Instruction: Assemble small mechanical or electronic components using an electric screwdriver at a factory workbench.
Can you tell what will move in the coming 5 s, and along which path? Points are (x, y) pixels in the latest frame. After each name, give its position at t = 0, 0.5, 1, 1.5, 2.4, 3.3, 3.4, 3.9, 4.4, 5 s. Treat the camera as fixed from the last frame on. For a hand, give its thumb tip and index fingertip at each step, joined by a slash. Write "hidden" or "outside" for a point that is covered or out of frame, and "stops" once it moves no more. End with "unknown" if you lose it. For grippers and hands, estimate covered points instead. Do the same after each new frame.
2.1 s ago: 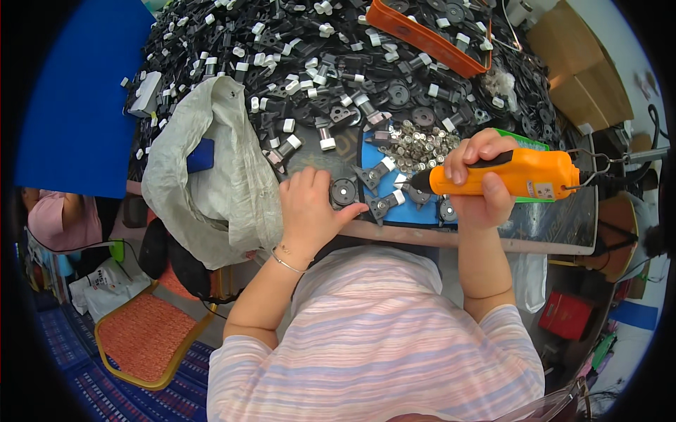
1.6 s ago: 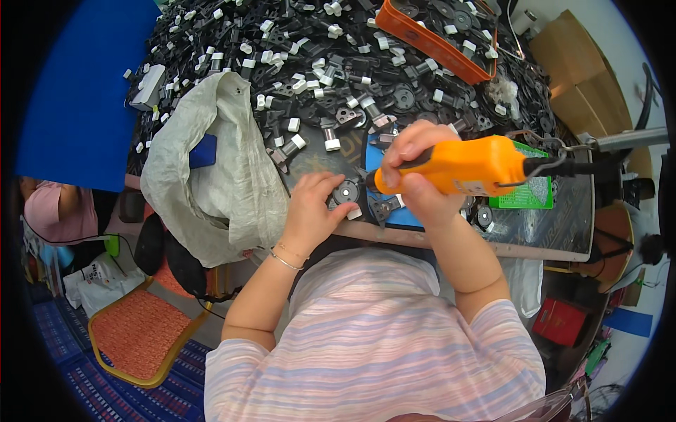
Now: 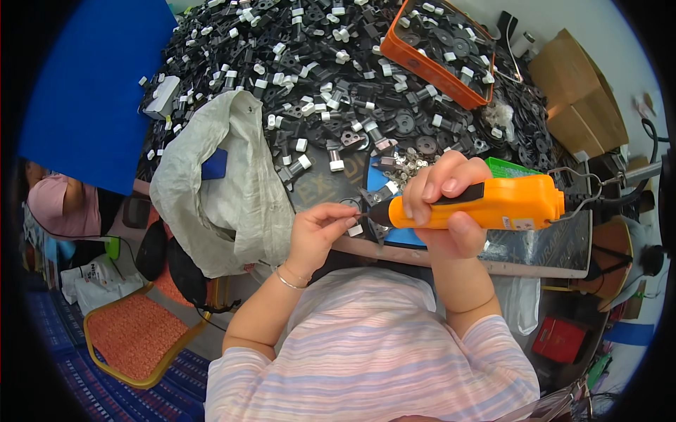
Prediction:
orange electric screwdriver: (477, 205) (474, 209) (458, 198) (413, 184) (564, 201) (559, 185) (561, 185) (536, 233) (504, 221) (562, 213)
black plastic disc: (350, 211) (350, 211) (349, 211) (350, 213) (403, 257) (407, 237) (408, 236) (418, 234) stops
black bracket with white tip: (355, 228) (355, 228) (356, 229) (356, 230) (406, 275) (409, 253) (410, 253) (419, 251) stops
left hand: (351, 221)/(354, 209) (353, 223)/(352, 200) (361, 226)/(350, 186) (356, 227)/(348, 199) (410, 275)/(405, 245) (409, 252)/(410, 222) (410, 252)/(411, 221) (418, 247)/(421, 220) stops
right hand: (459, 226)/(451, 190) (454, 231)/(446, 195) (413, 212)/(414, 181) (353, 201)/(362, 179) (553, 185)/(562, 183) (546, 171)/(554, 169) (548, 171)/(555, 169) (515, 243)/(512, 218) (456, 230)/(462, 211) (552, 216)/(553, 194)

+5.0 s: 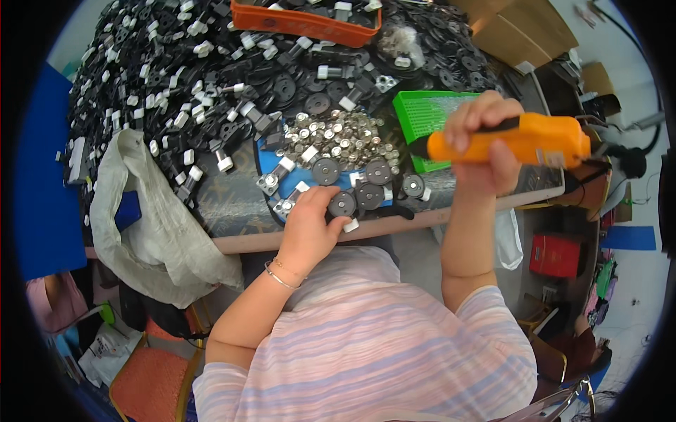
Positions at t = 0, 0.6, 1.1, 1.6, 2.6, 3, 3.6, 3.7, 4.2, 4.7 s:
orange electric screwdriver: (507, 142) (510, 113) (512, 113) (465, 202) (464, 186) (527, 158) (528, 158) (529, 161) (519, 163) (516, 166)
left hand: (346, 221)/(338, 192) (343, 222)/(334, 192) (343, 223)/(334, 193) (345, 220)/(338, 191) (347, 219)/(340, 190) (354, 215)/(344, 179) (324, 118)/(316, 99) (324, 117)/(317, 95) (289, 183)/(264, 171) (283, 196)/(268, 169)
right hand: (491, 149)/(486, 119) (491, 99)/(498, 92) (496, 97)/(503, 94) (426, 229)/(421, 192) (449, 245)/(425, 213) (543, 173)/(530, 142) (532, 167)/(524, 139) (531, 169)/(523, 141) (526, 170)/(518, 141) (524, 173)/(514, 143)

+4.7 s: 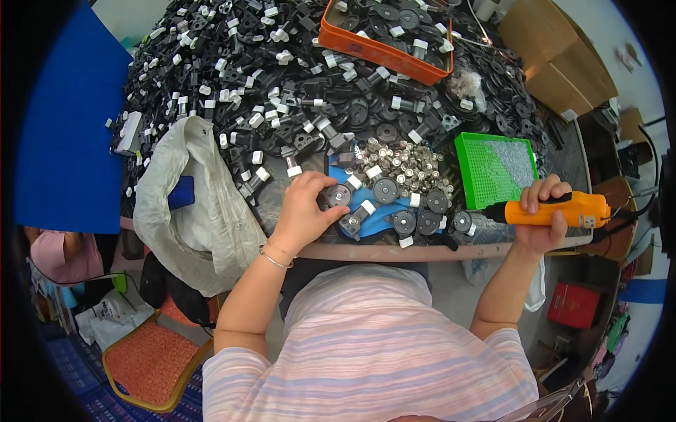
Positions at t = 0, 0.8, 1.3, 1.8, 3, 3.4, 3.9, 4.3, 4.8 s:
orange electric screwdriver: (553, 211) (559, 167) (554, 160) (567, 169) (507, 146) (565, 179) (560, 174) (565, 176) (443, 179)
right hand: (559, 218)/(554, 191) (544, 151)/(552, 146) (539, 145)/(546, 141) (555, 156)/(559, 148) (500, 158)/(491, 125) (558, 163)/(563, 160) (550, 158)/(557, 156) (557, 159)/(564, 157) (389, 188)/(399, 163)

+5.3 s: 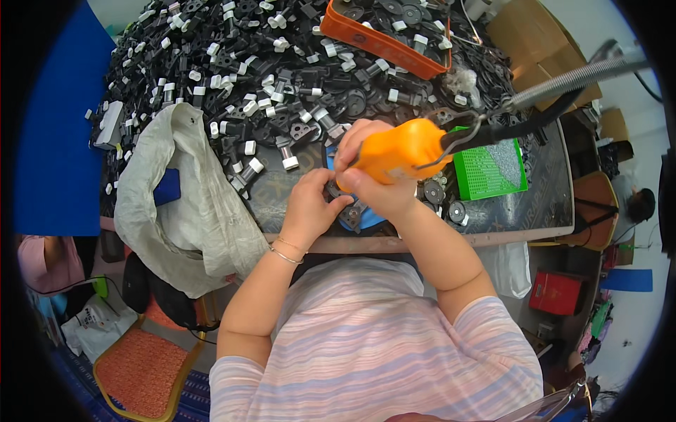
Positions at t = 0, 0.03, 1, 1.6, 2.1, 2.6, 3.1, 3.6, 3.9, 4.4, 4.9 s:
orange electric screwdriver: (395, 155) (394, 156) (509, 142) (526, 152) (524, 153) (541, 167) (431, 165) (426, 163) (411, 163) (486, 163) (540, 173)
green screw tray: (490, 166) (490, 166) (494, 164) (481, 166) (474, 161) stops
black plastic disc: (334, 188) (333, 189) (336, 187) (334, 186) (333, 186) (337, 188) (340, 187) (341, 188) (341, 188) (341, 188) (344, 177)
left hand: (349, 200)/(337, 177) (348, 199)/(337, 177) (338, 200)/(326, 176) (336, 201)/(322, 176) (335, 200)/(320, 175) (341, 200)/(327, 175) (348, 201)/(335, 177) (350, 201)/(339, 176) (349, 201)/(338, 175) (350, 201)/(338, 175) (355, 238)/(335, 203)
right hand: (339, 176)/(347, 154) (336, 179)/(344, 157) (480, 131)/(494, 121) (505, 140)/(513, 133) (503, 139)/(511, 132) (530, 160)/(532, 145) (379, 180)/(388, 157) (376, 177)/(386, 152) (357, 182)/(365, 162) (469, 184)/(460, 145) (529, 162)/(536, 152)

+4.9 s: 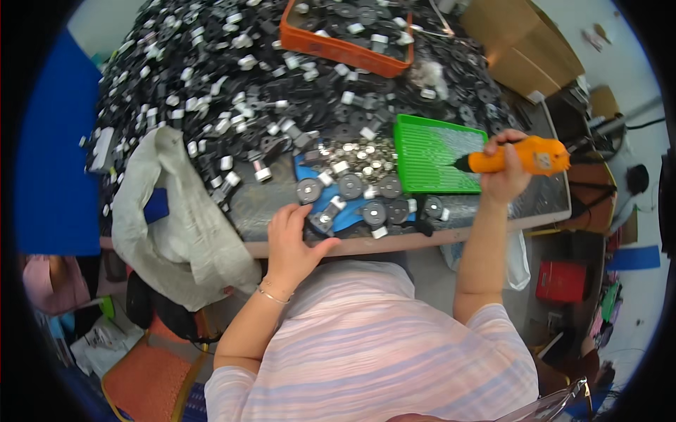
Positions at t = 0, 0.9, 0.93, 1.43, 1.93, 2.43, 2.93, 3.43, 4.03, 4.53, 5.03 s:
orange electric screwdriver: (518, 157) (503, 142) (502, 141) (522, 153) (521, 185) (505, 181) (483, 193) (410, 183) (392, 176) (387, 175) (348, 186)
black plastic disc: hidden hidden hidden hidden hidden (277, 212) (311, 220) (324, 216) (325, 215) (326, 217) (320, 220)
left hand: (333, 241)/(309, 208) (315, 239)/(310, 209) (315, 239)/(311, 209) (309, 205)/(299, 182) (319, 125)/(319, 124) (282, 231)/(268, 213) (316, 235)/(307, 208) (328, 231)/(318, 205) stops
right hand: (504, 147)/(511, 136) (484, 129)/(492, 123) (485, 129)/(492, 123) (513, 144)/(519, 132) (516, 179)/(518, 163) (503, 182)/(500, 157) (483, 202)/(473, 169) (367, 203)/(368, 169) (340, 201)/(345, 173) (337, 201)/(339, 171) (295, 218)/(302, 200)

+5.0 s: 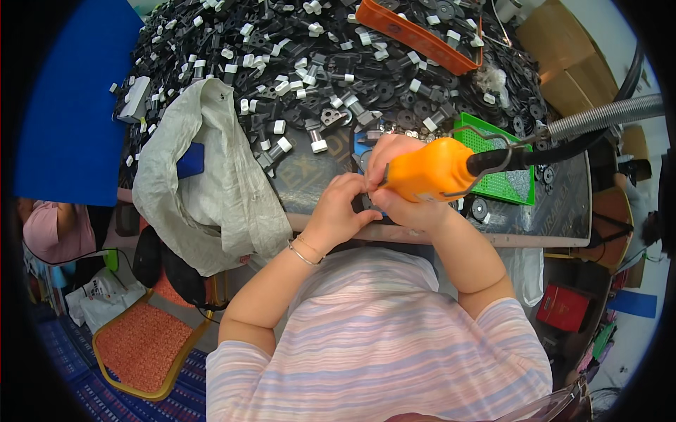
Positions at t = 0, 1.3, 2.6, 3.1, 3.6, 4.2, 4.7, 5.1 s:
orange electric screwdriver: (428, 172) (548, 152) (460, 198) (459, 187) (556, 163) (550, 159) (537, 188) (474, 177)
right hand: (367, 194)/(377, 177) (529, 138)/(539, 132) (396, 219)/(402, 191) (407, 230)/(401, 195) (541, 148)/(548, 142) (534, 147)/(540, 140) (527, 191)/(521, 169) (418, 190)/(427, 168)

